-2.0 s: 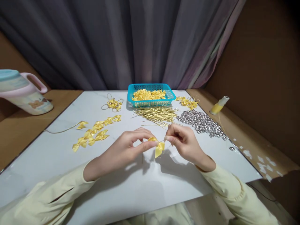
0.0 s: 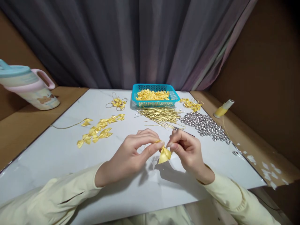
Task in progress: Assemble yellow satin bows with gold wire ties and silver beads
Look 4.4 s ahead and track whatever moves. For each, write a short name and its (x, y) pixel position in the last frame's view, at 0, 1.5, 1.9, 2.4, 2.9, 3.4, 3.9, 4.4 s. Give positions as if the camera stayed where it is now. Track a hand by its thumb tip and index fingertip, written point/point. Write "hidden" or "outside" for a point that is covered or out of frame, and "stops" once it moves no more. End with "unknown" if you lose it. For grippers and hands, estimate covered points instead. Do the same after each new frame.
yellow satin bow: (164, 153) (158, 137) (157, 132) (157, 131) (159, 130) (157, 127) (158, 123) (151, 107)
silver bead: hidden (172, 143) (177, 147) hidden hidden hidden hidden (146, 158)
left hand: (162, 145)/(164, 154) (154, 135)/(159, 137) (151, 130)/(155, 135) (153, 126)/(155, 136) (154, 129)/(155, 133) (151, 128)/(156, 128) (150, 127)/(156, 126) (143, 114)/(146, 107)
right hand: (170, 142)/(172, 149) (177, 132)/(174, 123) (179, 131)/(176, 121) (169, 148)/(169, 150) (161, 151)/(159, 154) (160, 142)/(152, 143) (172, 130)/(166, 123) (156, 135)/(154, 129)

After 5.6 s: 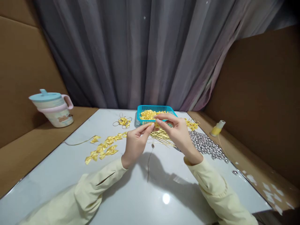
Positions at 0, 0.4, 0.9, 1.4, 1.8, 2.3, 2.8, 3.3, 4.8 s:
yellow satin bow: (156, 126) (154, 120) (154, 121) (157, 123) (158, 123) (159, 122) (160, 123) (161, 124) (160, 113)
silver bead: (153, 146) (148, 142) (151, 149) (151, 151) (155, 149) (151, 149) (152, 150) (155, 148) (161, 121)
left hand: (154, 127)/(156, 125) (151, 123)/(153, 121) (149, 123)/(151, 121) (151, 125)/(155, 123) (152, 125)/(156, 125) (155, 124)/(158, 125) (155, 125)/(159, 125) (156, 124)/(160, 125) (156, 114)/(159, 112)
right hand: (157, 121)/(154, 120) (162, 119)/(159, 117) (154, 130)/(148, 130) (151, 132)/(147, 130) (154, 129)/(153, 133) (154, 130)/(155, 135) (154, 131)/(156, 136) (155, 131)/(157, 138) (152, 135)/(152, 141)

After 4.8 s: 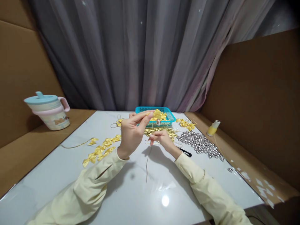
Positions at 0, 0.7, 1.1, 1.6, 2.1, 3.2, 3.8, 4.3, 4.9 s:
silver bead: (158, 122) (153, 120) (152, 118) (154, 121) (159, 124) hidden (162, 123) (160, 124) (156, 125)
left hand: (153, 115)/(156, 113) (151, 115)/(153, 113) (151, 113)/(154, 113) (154, 115)/(156, 115) (156, 119)/(158, 117) (158, 119)/(160, 118) (157, 119)/(158, 116) (156, 119)/(157, 116) (156, 119)/(158, 120)
right hand: (150, 136)/(150, 142) (150, 138)/(151, 143) (151, 138)/(153, 143) (158, 134)/(155, 123) (159, 128)/(159, 127) (160, 128)/(156, 133) (165, 126)/(165, 127) (164, 126)/(162, 123) (155, 129)/(150, 135)

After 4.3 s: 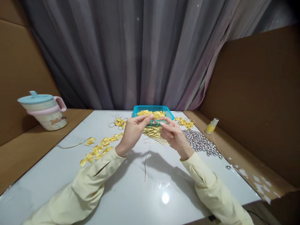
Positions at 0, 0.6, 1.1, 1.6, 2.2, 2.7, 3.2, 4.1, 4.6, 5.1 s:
yellow satin bow: (156, 116) (157, 116) (159, 117) (158, 116) (158, 117) (159, 118) (158, 121) (163, 124) stops
left hand: (153, 117)/(155, 115) (154, 118)/(156, 118) (155, 118)/(159, 119) (156, 117)/(158, 121) (156, 117)/(158, 122) (157, 119)/(159, 122) (157, 119)/(160, 123) (160, 124)/(161, 125) (162, 124)/(163, 129) (165, 128)/(166, 130)
right hand: (162, 125)/(160, 122) (153, 128)/(147, 134) (158, 123)/(155, 128) (160, 125)/(155, 129) (157, 127)/(156, 134) (158, 127)/(160, 135) (159, 127)/(157, 128) (167, 121)/(164, 125) (161, 128)/(168, 129) (162, 130)/(164, 130)

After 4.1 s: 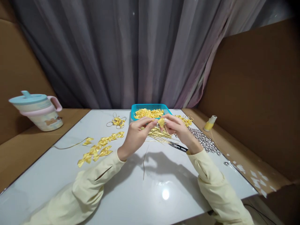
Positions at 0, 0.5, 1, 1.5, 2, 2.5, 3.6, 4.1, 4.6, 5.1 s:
yellow satin bow: (160, 122) (161, 123) (161, 124) (158, 122) (158, 121) (159, 121) (157, 137) stops
silver bead: hidden hidden hidden hidden (157, 126) (157, 126) (154, 140) (157, 144) (158, 143) hidden
left hand: (157, 122)/(158, 124) (159, 123)/(160, 128) (163, 127)/(164, 129) (158, 120)/(157, 125) (157, 120)/(156, 125) (158, 121)/(156, 125) (155, 135)/(152, 146) (159, 140)/(156, 148) (159, 142)/(159, 146) (158, 140)/(158, 136)
right hand: (165, 120)/(162, 123) (159, 127)/(166, 128) (159, 129)/(162, 128) (164, 125)/(166, 132) (156, 130)/(159, 134) (155, 129)/(156, 133) (160, 140)/(161, 137) (163, 140)/(163, 136) (163, 141)/(161, 140) (164, 141)/(161, 137)

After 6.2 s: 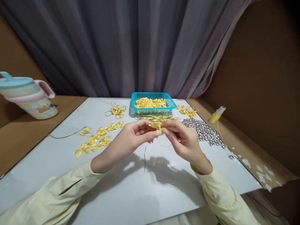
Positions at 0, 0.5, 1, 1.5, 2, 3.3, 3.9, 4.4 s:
yellow satin bow: (157, 128) (157, 131) (153, 124) (159, 130) (161, 132) (159, 132) (149, 119) (157, 128)
silver bead: hidden (156, 138) (150, 129) (155, 133) hidden (155, 138) (146, 127) (153, 132)
left hand: (162, 133)/(161, 133) (161, 131)/(158, 140) (153, 122)/(153, 129) (157, 128)/(159, 139) (159, 130)/(163, 131) (158, 132)/(161, 136) (148, 120)/(151, 120) (155, 127)/(157, 129)
right hand: (165, 132)/(162, 130) (165, 135)/(163, 133) (154, 143)/(159, 137) (155, 139)/(164, 140) (157, 139)/(165, 141) (157, 139)/(166, 150) (166, 149)/(164, 145) (157, 135)/(160, 138)

